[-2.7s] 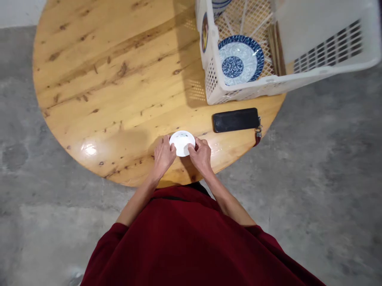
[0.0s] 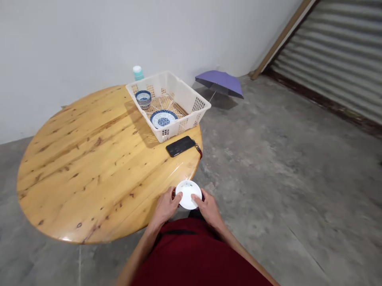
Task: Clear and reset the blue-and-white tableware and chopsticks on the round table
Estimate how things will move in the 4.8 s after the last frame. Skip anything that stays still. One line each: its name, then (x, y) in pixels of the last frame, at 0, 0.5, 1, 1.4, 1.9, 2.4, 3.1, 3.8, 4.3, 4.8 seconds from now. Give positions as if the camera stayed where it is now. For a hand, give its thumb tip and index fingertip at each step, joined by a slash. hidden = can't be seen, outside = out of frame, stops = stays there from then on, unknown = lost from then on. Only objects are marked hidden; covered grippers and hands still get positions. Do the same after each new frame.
stack of small white bowls: (189, 194) (234, 167) (228, 135) (202, 104) (172, 93) (163, 97) (162, 99) (164, 97) stops
left hand: (182, 194)/(182, 195) (229, 164)/(226, 170) (225, 132)/(221, 138) (201, 100)/(198, 108) (172, 94)/(173, 95) unknown
right hand: (193, 196)/(192, 195) (239, 164)/(234, 167) (232, 130)/(225, 134) (204, 102)/(202, 107) (174, 92)/(174, 93) (164, 94)/(163, 94) (162, 97)/(162, 97) (160, 97)/(159, 99) (179, 80)/(174, 79) (201, 120)/(198, 123)

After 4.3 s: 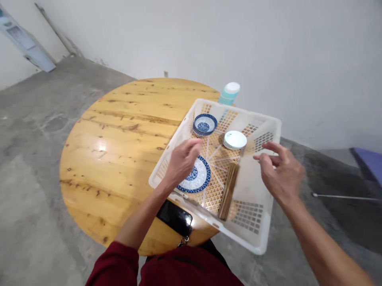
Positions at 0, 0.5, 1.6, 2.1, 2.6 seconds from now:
left hand: (199, 148)/(205, 147) (133, 205)/(141, 203) (151, 225)/(153, 222) (154, 224)/(156, 221) (141, 201)/(142, 195)
right hand: (264, 158)/(263, 146) (202, 250)/(200, 240) (176, 237)/(176, 231) (181, 237)/(180, 231) (187, 238)/(185, 233)

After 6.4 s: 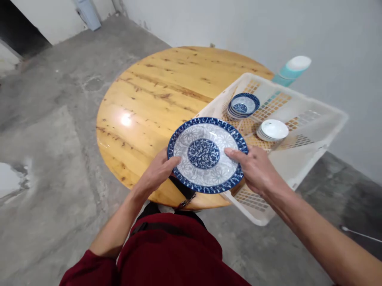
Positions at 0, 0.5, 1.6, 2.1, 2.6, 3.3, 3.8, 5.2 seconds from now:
blue-and-white patterned plate: (205, 154) (141, 209) (107, 162) (121, 153) (109, 145) (98, 128) (108, 122) (152, 88)
stack of blue-and-white plates: (205, 156) (141, 210) (106, 163) (120, 153) (108, 145) (98, 128) (107, 123) (152, 89)
left hand: (182, 161)/(186, 160) (121, 209)/(133, 199) (95, 158)/(105, 157) (113, 145)/(120, 147) (106, 137)/(113, 138) (96, 120)/(108, 122) (107, 113)/(114, 118) (152, 82)/(152, 84)
right hand: (221, 151)/(220, 149) (156, 203)/(163, 194) (116, 162)/(122, 162) (130, 155)/(134, 155) (113, 149)/(121, 151) (100, 136)/(106, 136) (110, 128)/(115, 130) unknown

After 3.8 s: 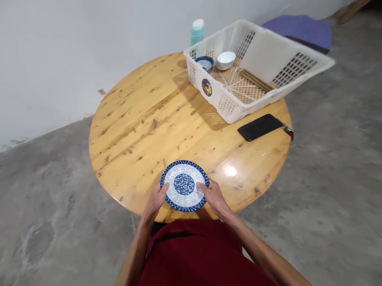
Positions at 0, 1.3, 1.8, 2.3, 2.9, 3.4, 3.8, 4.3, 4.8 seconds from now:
blue-and-white patterned plate: (184, 185) (150, 130) (153, 128) (151, 124) (149, 119) (165, 142) (183, 166) (189, 167) (192, 168)
stack of blue-and-white plates: (184, 187) (148, 130) (152, 129) (149, 125) (151, 123) stops
left hand: (169, 183)/(172, 181) (139, 128)/(139, 130) unknown

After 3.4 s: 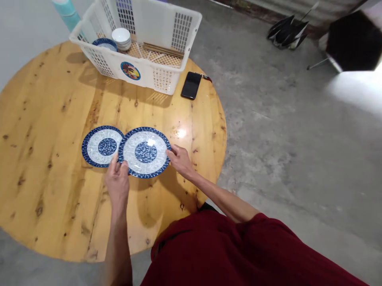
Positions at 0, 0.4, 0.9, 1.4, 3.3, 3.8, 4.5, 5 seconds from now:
blue-and-white patterned plate: (146, 153) (177, 158) (180, 156) (183, 154) stops
left hand: (126, 162)/(119, 152) (161, 163)/(157, 153) (165, 161)/(161, 152) (170, 162)/(167, 154) (167, 159)/(167, 159) (167, 158)/(168, 158) (160, 170)/(162, 168) (171, 163)/(170, 170)
right hand: (167, 151)/(172, 156) (195, 160)/(198, 166) (198, 157)/(200, 161) (201, 153)/(203, 156) (195, 161)/(196, 166) (195, 160)/(195, 165) (202, 172)/(198, 173) (198, 181)/(196, 179)

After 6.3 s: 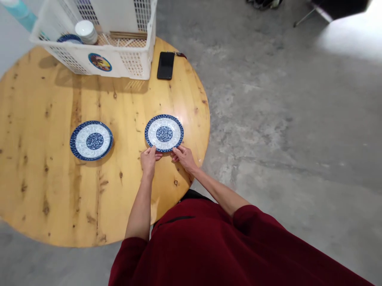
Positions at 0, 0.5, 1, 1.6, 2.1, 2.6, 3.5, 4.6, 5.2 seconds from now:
left hand: (156, 145)/(157, 151) (155, 145)/(156, 150) (155, 143)/(157, 150) (138, 182)/(141, 181) (132, 206)/(132, 202) (134, 207)/(133, 203) (100, 253)/(105, 241) (82, 245)/(88, 235) (90, 229)/(95, 222)
right hand: (172, 148)/(174, 153) (172, 148)/(173, 153) (173, 148)/(175, 153) (195, 166)/(192, 167) (209, 175)/(204, 174) (208, 187)/(203, 186) (182, 222)/(180, 220) (169, 157)/(168, 162) (169, 150)/(168, 150)

